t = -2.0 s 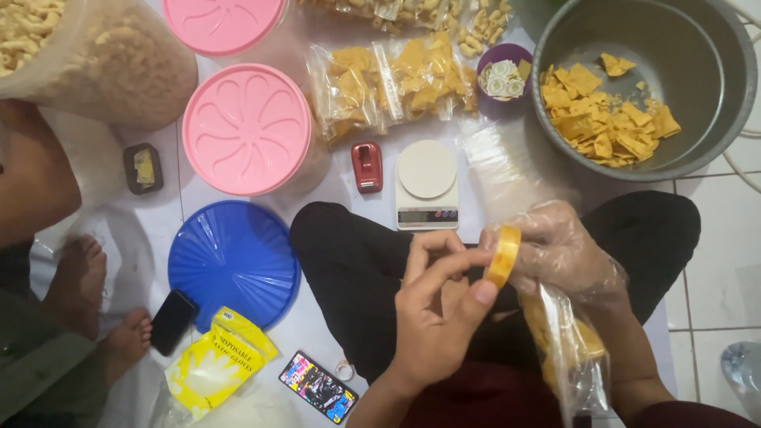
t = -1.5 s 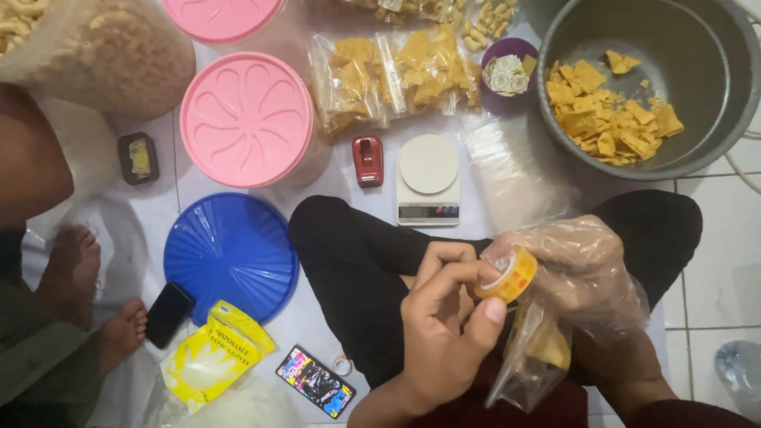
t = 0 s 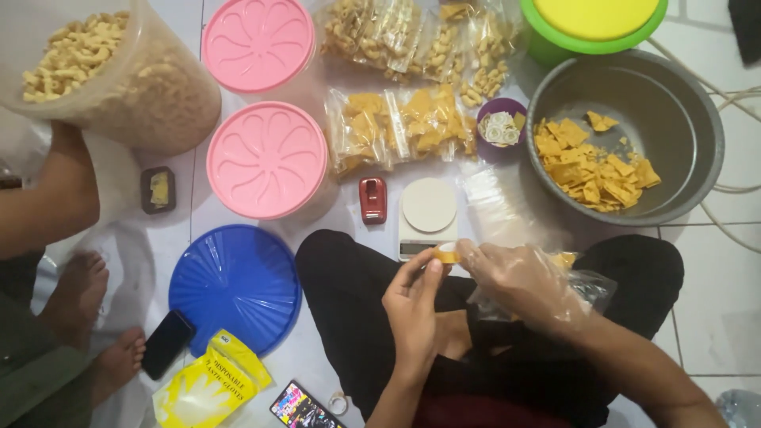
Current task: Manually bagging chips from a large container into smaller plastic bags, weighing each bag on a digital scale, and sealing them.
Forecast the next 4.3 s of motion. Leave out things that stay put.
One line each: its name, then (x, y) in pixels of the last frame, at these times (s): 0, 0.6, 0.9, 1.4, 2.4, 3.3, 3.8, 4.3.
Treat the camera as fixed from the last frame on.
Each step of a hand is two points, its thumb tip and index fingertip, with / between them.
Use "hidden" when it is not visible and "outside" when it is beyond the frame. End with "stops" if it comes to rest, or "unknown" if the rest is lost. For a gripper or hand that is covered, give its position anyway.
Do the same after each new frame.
yellow tape roll: (447, 253) (451, 268) (453, 270) (448, 268) (443, 243) (380, 194) hidden hidden
small clear bag of chips: (568, 276) (555, 267) (553, 265) (543, 259) (498, 263) (421, 211) stops
left hand: (437, 268)/(437, 254) (441, 271)/(443, 266) (442, 274)/(446, 271) (440, 272)/(442, 271) (413, 271)/(419, 272) (397, 241)/(395, 239) (408, 237)/(404, 235) (407, 237)/(397, 239)
right hand: (483, 276)/(465, 241) (480, 273)/(469, 258) (483, 277)/(469, 259) (478, 259)/(464, 259) (453, 243)/(444, 235) (388, 194)/(360, 193) (394, 200)/(390, 192) (392, 204)/(389, 200)

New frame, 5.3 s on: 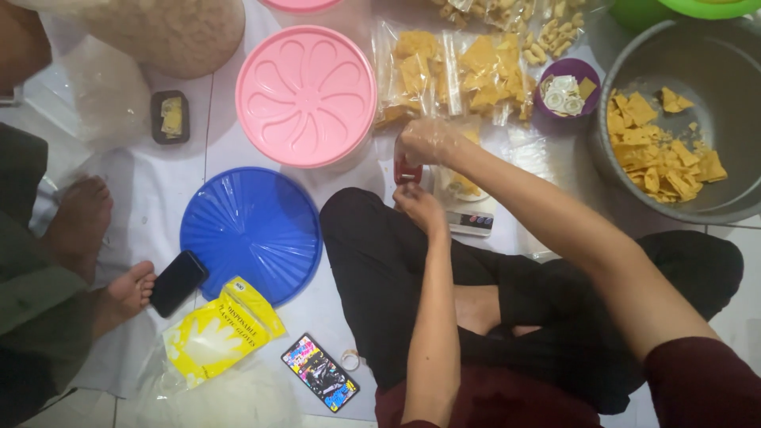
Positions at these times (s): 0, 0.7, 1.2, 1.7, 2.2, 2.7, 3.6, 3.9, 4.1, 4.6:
small clear bag of chips: (461, 180) (461, 180) (461, 180) (490, 209) (513, 218) (510, 203) (510, 229) (509, 232) (497, 244) (494, 245)
left hand: (410, 185)/(405, 183) (408, 183)/(409, 184) (424, 179)/(409, 183) (484, 194)/(443, 187) (516, 217)/(469, 195) (517, 216)/(517, 212) (519, 221)/(492, 207) (515, 230)/(439, 174) (514, 250)/(496, 226) (512, 243)/(494, 220)
right hand: (410, 167)/(411, 159) (406, 160)/(408, 155) (414, 161)/(396, 140) (492, 174)/(498, 146) (527, 215)/(525, 199) (531, 200)/(536, 186) (525, 233)/(522, 218) (525, 233)/(522, 224) (521, 237)/(513, 236) (519, 234)/(514, 226)

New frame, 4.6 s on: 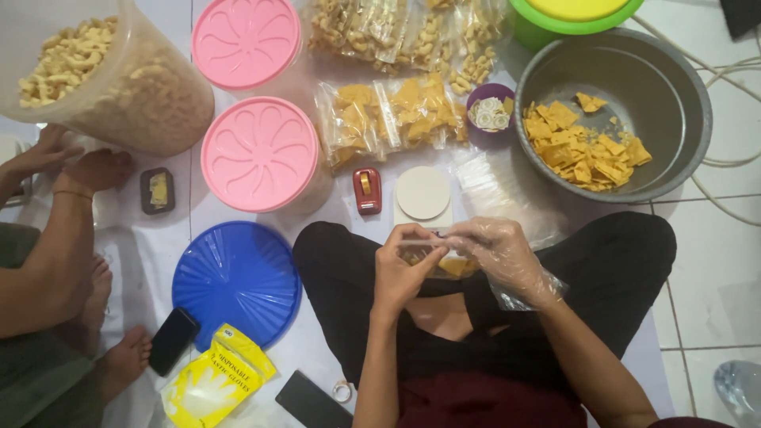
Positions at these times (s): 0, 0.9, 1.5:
small clear bag of chips: (441, 258) (430, 267) (428, 243)
left hand: (450, 253)/(430, 235) (431, 266)/(430, 254) (416, 240)/(429, 240)
right hand: (449, 243)/(445, 237) (440, 255)/(442, 254) (433, 248)/(432, 240)

